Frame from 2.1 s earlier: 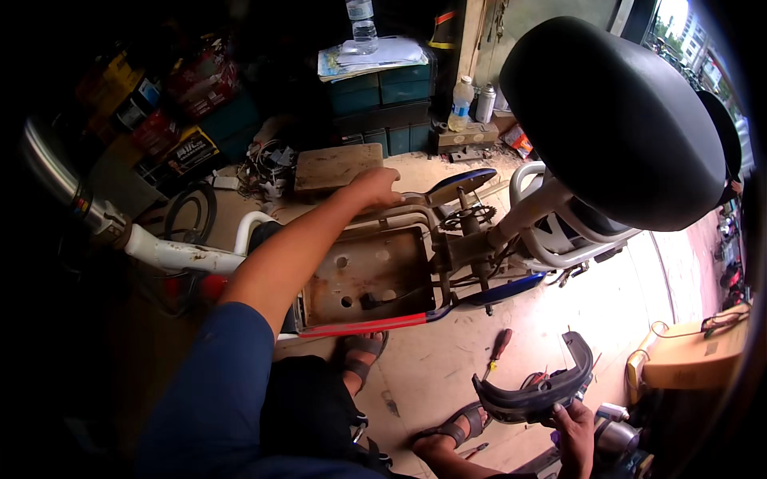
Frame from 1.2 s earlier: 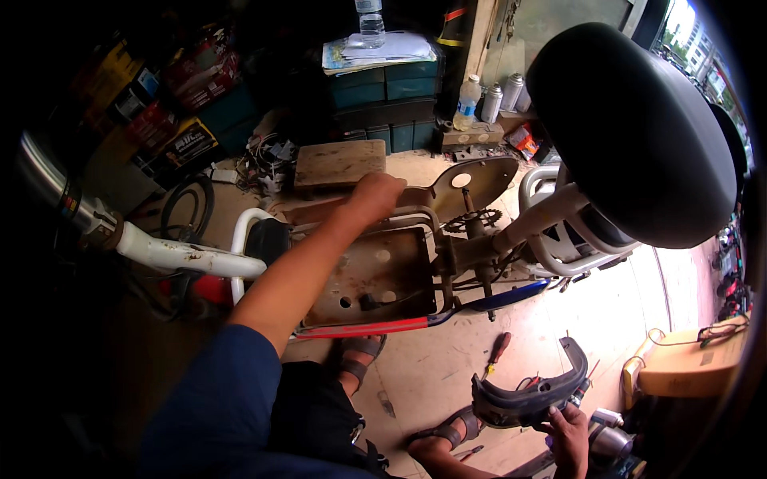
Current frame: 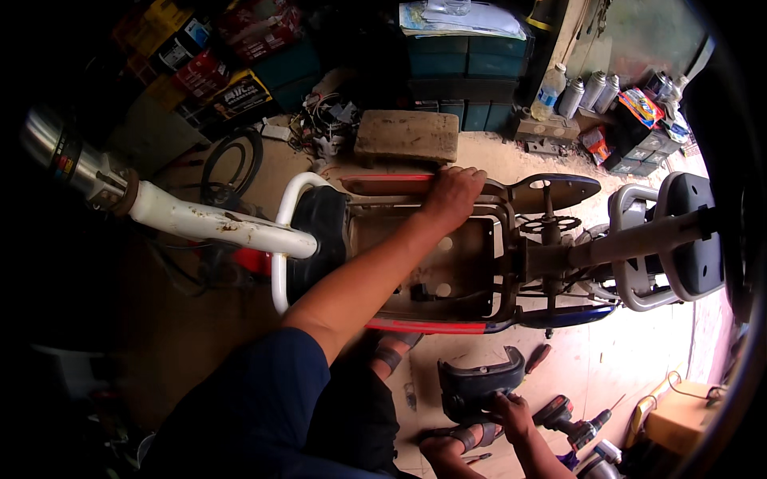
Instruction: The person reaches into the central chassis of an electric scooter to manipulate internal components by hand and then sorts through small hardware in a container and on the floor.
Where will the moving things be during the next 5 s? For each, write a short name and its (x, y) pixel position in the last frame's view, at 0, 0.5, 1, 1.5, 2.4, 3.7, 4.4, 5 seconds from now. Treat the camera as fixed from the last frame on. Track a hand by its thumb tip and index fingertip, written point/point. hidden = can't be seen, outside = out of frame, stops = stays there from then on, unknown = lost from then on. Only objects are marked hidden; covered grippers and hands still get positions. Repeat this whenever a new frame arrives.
red and blue scooter side panel: (485, 189) (481, 192) (481, 193) (482, 190) (484, 194) (471, 188) (462, 184) (467, 181)
left hand: (469, 187)/(478, 182) (463, 190)/(477, 177) (465, 189)/(477, 180) (470, 186)/(479, 177) (469, 200)/(469, 196) (374, 194)/(371, 190) (370, 203)/(352, 200) (355, 198)/(350, 197)
right hand: (500, 393)/(489, 398) (495, 380)/(485, 385) (497, 368)/(493, 376) (509, 364)/(502, 374) (557, 251)/(557, 228) (535, 173)/(526, 174) (528, 166)/(519, 170) (532, 161)/(526, 169)

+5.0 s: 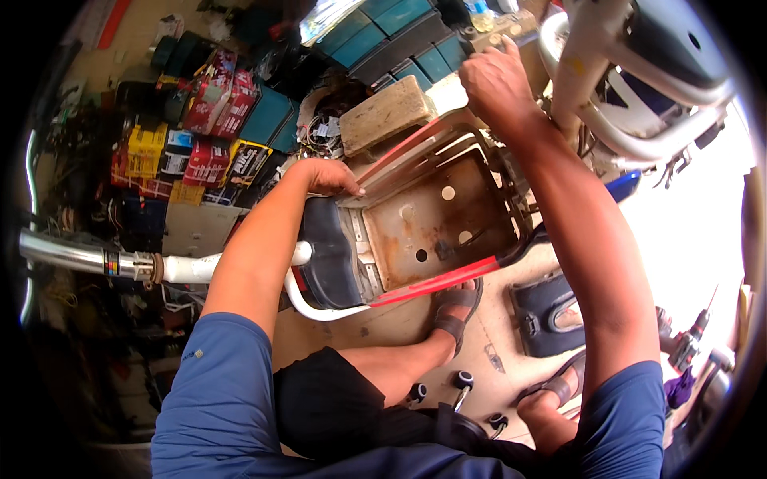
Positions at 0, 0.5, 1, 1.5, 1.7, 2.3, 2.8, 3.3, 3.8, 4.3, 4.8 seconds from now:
red and blue scooter side panel: (437, 127) (435, 135) (440, 136) (443, 135) (448, 134) (460, 130) stops
left hand: (360, 194)/(359, 195) (348, 202)/(359, 198) (383, 191)/(379, 192) (406, 179)/(400, 175) (424, 173)/(424, 165) (433, 139)/(437, 150) (432, 140)/(432, 154) (432, 141)/(431, 156) (437, 141)/(440, 148) (434, 162)/(435, 149) (423, 170)/(436, 146)
right hand: (472, 73)/(474, 84) (473, 86)/(478, 94) (473, 93)/(478, 102) (473, 96)/(475, 105) (489, 98)/(487, 104) (455, 209)/(453, 201) (446, 164)/(451, 147) (449, 161)/(450, 145) (450, 164)/(453, 145) (443, 167)/(449, 149) (446, 171)/(454, 148)

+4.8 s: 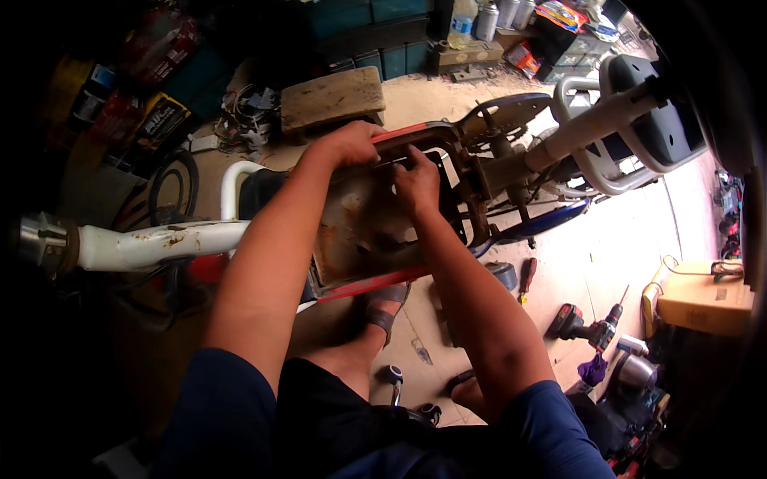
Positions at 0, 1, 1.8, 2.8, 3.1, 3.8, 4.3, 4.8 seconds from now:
red and blue scooter side panel: (422, 132) (425, 134) (422, 130) (422, 128) (417, 130) (405, 127) (395, 126) (400, 119)
left hand: (375, 161)/(390, 139) (375, 162)/(394, 140) (379, 157)/(388, 139) (376, 157)/(387, 140) (366, 161)/(383, 139) (367, 160)/(377, 144) (362, 159)/(359, 148) (360, 158)/(356, 146)
right hand: (398, 166)/(407, 146) (483, 103)/(482, 97) (484, 96)/(484, 104) (476, 91)/(476, 98) (416, 161)/(416, 151) (400, 158)/(400, 142) (428, 225)/(432, 200) (497, 320)/(502, 309)

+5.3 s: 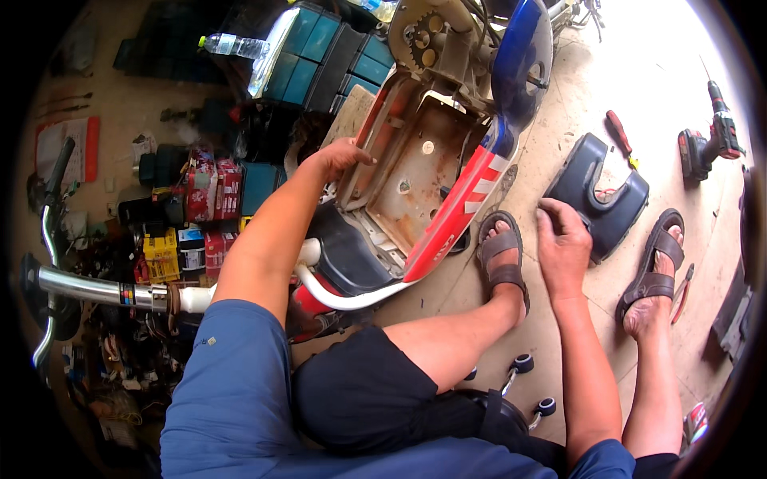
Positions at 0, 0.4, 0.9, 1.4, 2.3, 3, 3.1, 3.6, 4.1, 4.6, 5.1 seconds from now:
red and blue scooter side panel: (391, 96) (393, 98) (389, 97) (388, 95) (392, 93) (396, 91) (395, 91) (400, 94) (404, 101) stops
left hand: (375, 162)/(376, 152) (375, 161)/(378, 144) (375, 158)/(377, 137) (375, 153)/(377, 134) (380, 157)/(384, 133) (386, 154)/(386, 132) (386, 154)/(386, 133) (389, 154)/(389, 132) stops
right hand: (545, 214)/(547, 204) (498, 214)/(501, 203) (515, 219)/(515, 208) (528, 235)/(529, 224) (520, 241)/(520, 232) (505, 256)/(505, 248) (505, 255)/(505, 247) (522, 211)/(524, 203) (398, 204)/(400, 204) (399, 205)/(401, 208) (369, 201)/(367, 196)

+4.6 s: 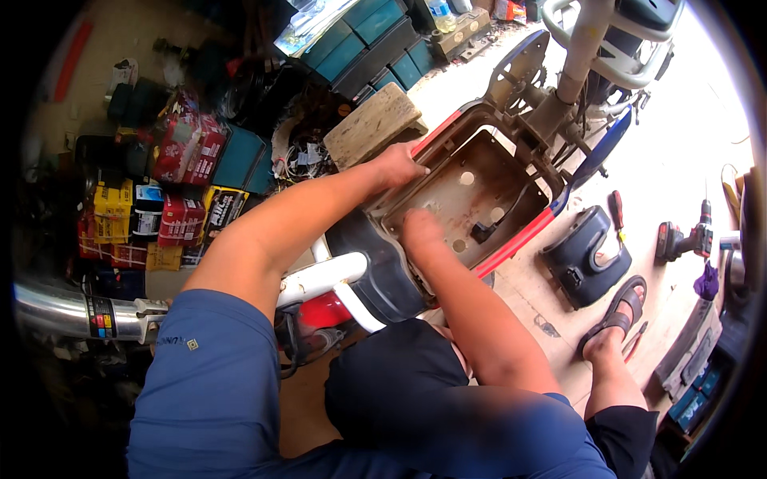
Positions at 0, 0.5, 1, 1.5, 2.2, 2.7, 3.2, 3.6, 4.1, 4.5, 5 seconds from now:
right hand: (407, 221)/(408, 224) (383, 211)/(380, 205) (380, 211)/(376, 202) (380, 211)/(378, 202) (378, 208)/(379, 216) (386, 212)/(387, 214) stops

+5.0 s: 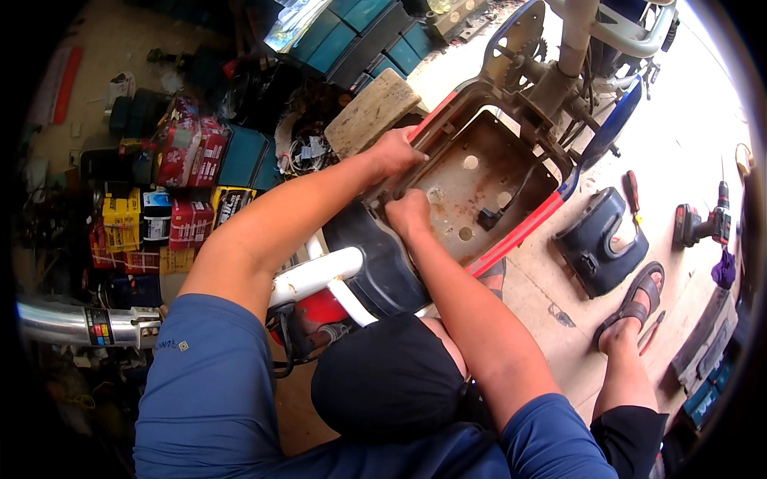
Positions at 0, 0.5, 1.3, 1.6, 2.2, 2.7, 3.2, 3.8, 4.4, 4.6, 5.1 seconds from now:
red and blue scooter side panel: (453, 103) (452, 103) (451, 102) (450, 100) (445, 99) (442, 95) (438, 93) (426, 93) (446, 101) (447, 99) (420, 127)
right hand: (390, 198)/(393, 201) (388, 196)/(391, 201) (419, 210)/(431, 210) (533, 213)/(534, 208) (635, 284)/(628, 282) (642, 272)/(633, 271) (658, 248)/(655, 245) (634, 204)/(640, 197) (629, 201)/(635, 192) (630, 191)/(638, 181) (627, 180)/(633, 173)

